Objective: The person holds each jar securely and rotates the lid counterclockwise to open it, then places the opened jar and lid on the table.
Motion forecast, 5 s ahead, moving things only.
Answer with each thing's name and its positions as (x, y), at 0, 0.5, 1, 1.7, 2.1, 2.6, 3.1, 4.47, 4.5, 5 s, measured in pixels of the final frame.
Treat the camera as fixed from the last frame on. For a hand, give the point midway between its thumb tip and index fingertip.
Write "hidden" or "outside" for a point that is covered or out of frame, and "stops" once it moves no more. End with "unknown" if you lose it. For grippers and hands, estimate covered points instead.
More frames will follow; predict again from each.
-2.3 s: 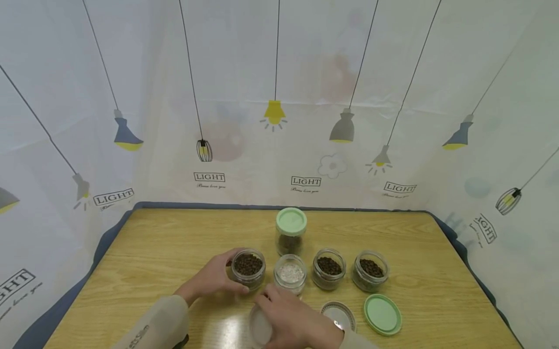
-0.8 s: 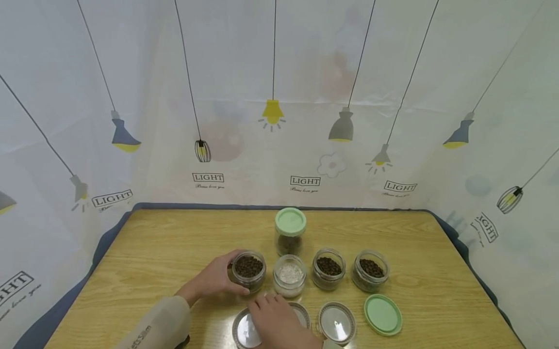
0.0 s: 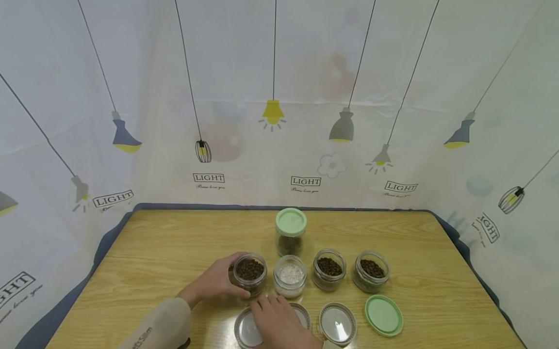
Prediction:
left hand: (255, 269) (255, 271) (255, 273) (248, 264) (251, 247) (273, 231) (285, 228) (294, 227) stops
right hand: (252, 321) (252, 320) (255, 322) (268, 316) (291, 286) (312, 265) (319, 247) stops

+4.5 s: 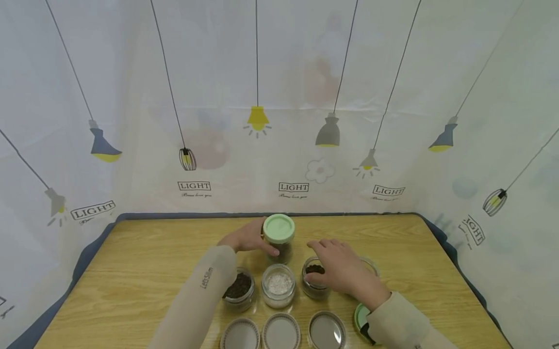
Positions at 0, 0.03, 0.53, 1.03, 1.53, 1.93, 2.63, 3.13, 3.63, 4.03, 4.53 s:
tall clear jar with dark contents: (279, 248) (278, 248) (278, 248) (275, 241) (270, 236) (276, 259) (289, 296) (288, 303) (289, 312) (291, 321) (293, 332)
green jar lid: (279, 228) (278, 228) (278, 228) (275, 219) (269, 211) (274, 231) (289, 268) (293, 279) (293, 287) (295, 295) (296, 305)
left hand: (282, 234) (282, 234) (283, 234) (278, 225) (274, 219) (279, 237) (291, 274) (296, 284) (296, 293) (298, 305) (299, 311)

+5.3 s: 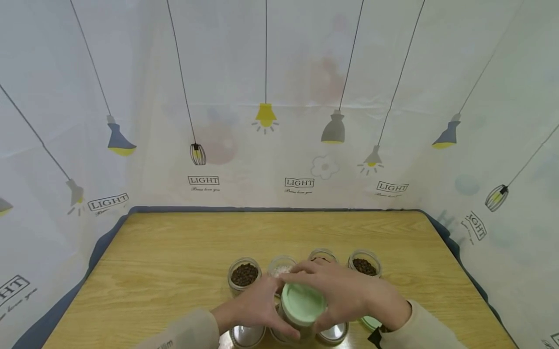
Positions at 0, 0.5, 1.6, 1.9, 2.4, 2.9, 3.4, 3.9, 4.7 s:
right hand: (294, 294) (292, 289) (286, 295) (287, 286) (290, 292) (288, 299) (285, 284) (287, 288) (289, 306)

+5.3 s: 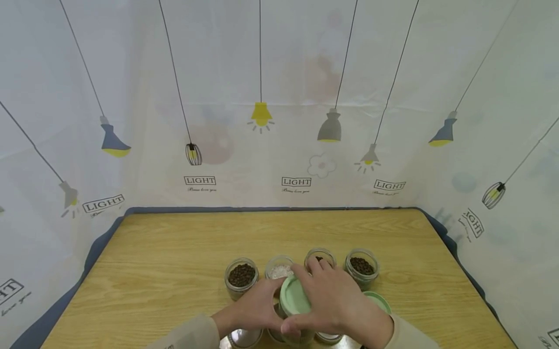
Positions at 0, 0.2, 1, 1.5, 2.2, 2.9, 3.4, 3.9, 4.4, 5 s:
right hand: (287, 288) (288, 290) (283, 293) (285, 291) (289, 304) (287, 292) (289, 304) (286, 287) (290, 298) (293, 303)

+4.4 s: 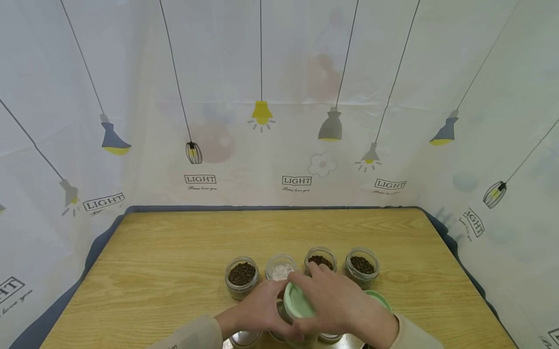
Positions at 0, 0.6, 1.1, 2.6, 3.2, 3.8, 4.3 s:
tall clear jar with dark contents: (300, 324) (299, 323) (299, 318) (243, 287) (214, 276) (192, 267) (192, 263)
green jar lid: (303, 299) (303, 297) (304, 285) (296, 278) (267, 300) (231, 325) (214, 337)
left hand: (305, 304) (305, 305) (305, 304) (249, 276) (220, 267) (199, 260) (199, 255)
right hand: (290, 297) (293, 302) (294, 283) (287, 275) (261, 298) (224, 320) (210, 331)

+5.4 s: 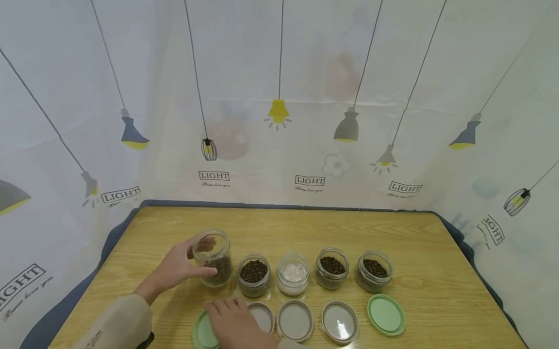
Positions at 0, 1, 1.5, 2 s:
left hand: (220, 249) (217, 257) (219, 261) (217, 261)
right hand: (208, 320) (234, 312) (254, 296) (267, 286)

